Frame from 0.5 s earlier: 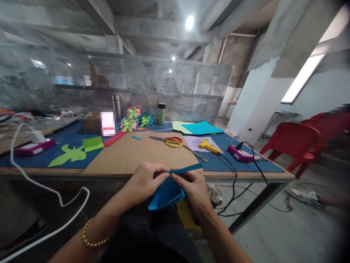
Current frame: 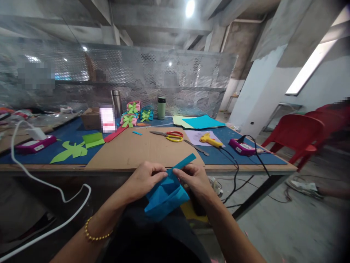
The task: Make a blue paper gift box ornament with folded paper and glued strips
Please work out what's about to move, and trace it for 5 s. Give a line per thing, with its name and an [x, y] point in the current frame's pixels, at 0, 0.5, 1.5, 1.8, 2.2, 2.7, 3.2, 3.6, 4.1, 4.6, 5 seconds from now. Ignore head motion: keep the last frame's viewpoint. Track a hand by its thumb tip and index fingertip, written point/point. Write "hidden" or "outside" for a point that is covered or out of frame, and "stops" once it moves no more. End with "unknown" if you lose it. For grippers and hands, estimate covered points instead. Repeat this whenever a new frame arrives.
folded blue paper box with strip: [167, 196] [165, 196] [164, 200] [160, 198] [142, 176] [143, 156] [143, 166] [146, 174] [144, 176] stops
yellow hot glue gun: [210, 140] [210, 140] [210, 140] [210, 140] [210, 140] [209, 139] [211, 138] [197, 145] [171, 160] stops
left hand: [168, 173]/[167, 181] [166, 173]/[167, 180] [163, 177]/[170, 173] [163, 176]/[163, 181] [151, 159]/[147, 163] [150, 149]/[142, 151] [145, 155]/[142, 157] [146, 162]/[145, 163] [146, 163]/[141, 161] stops
right hand: [172, 170]/[180, 180] [171, 170]/[175, 179] [168, 178]/[172, 181] [168, 176]/[171, 180] [176, 163]/[177, 171] [210, 141]/[214, 143] [211, 139]/[215, 142] [200, 150]/[194, 156] [176, 164]/[173, 172] stops

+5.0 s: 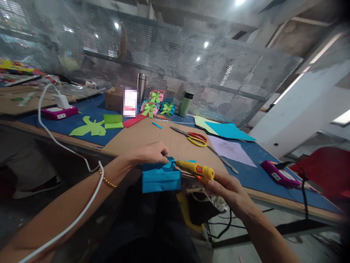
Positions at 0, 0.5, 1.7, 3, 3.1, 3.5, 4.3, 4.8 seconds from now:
folded blue paper box with strip: [161, 178] [162, 177] [160, 178] [161, 245] [159, 244] [159, 244] [157, 247] [157, 244]
yellow hot glue gun: [198, 171] [199, 170] [248, 154] [246, 165] stops
left hand: [166, 163]/[160, 160] [166, 162]/[160, 159] [168, 163]/[160, 160] [177, 214]/[172, 214] [175, 213]/[172, 212] [171, 213]/[171, 214] [173, 217]/[170, 218] [173, 217]/[170, 219]
right hand: [205, 180]/[200, 184] [206, 180]/[202, 185] [252, 163]/[241, 165] [206, 216]/[202, 215] [201, 215]/[200, 211] [189, 226]/[188, 206] [183, 227]/[185, 216] [184, 218]/[186, 217]

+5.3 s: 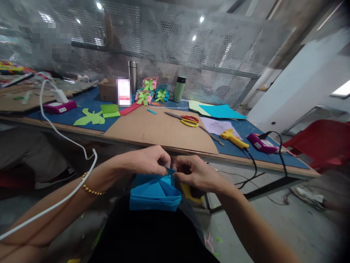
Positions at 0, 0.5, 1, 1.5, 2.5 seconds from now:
folded blue paper box with strip: [155, 191] [155, 191] [153, 190] [162, 128] [168, 125]
left hand: [165, 174]/[164, 176] [165, 175]/[165, 176] [165, 176]/[165, 178] [166, 115]/[165, 117] [172, 115]/[170, 116]
right hand: [176, 176]/[177, 177] [178, 176]/[177, 176] [174, 176]/[176, 178] [183, 112]/[182, 120] [176, 114]/[174, 116]

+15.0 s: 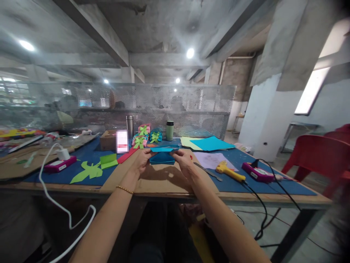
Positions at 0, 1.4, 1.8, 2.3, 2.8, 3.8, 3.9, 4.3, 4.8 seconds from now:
right hand: [171, 155]/[170, 155] [160, 148]/[157, 148] [159, 145]/[155, 146] [156, 145]/[154, 147] [156, 145]/[155, 146] [160, 147]/[159, 150] [161, 144]/[160, 147] [160, 151]/[158, 147] [163, 150]/[160, 147]

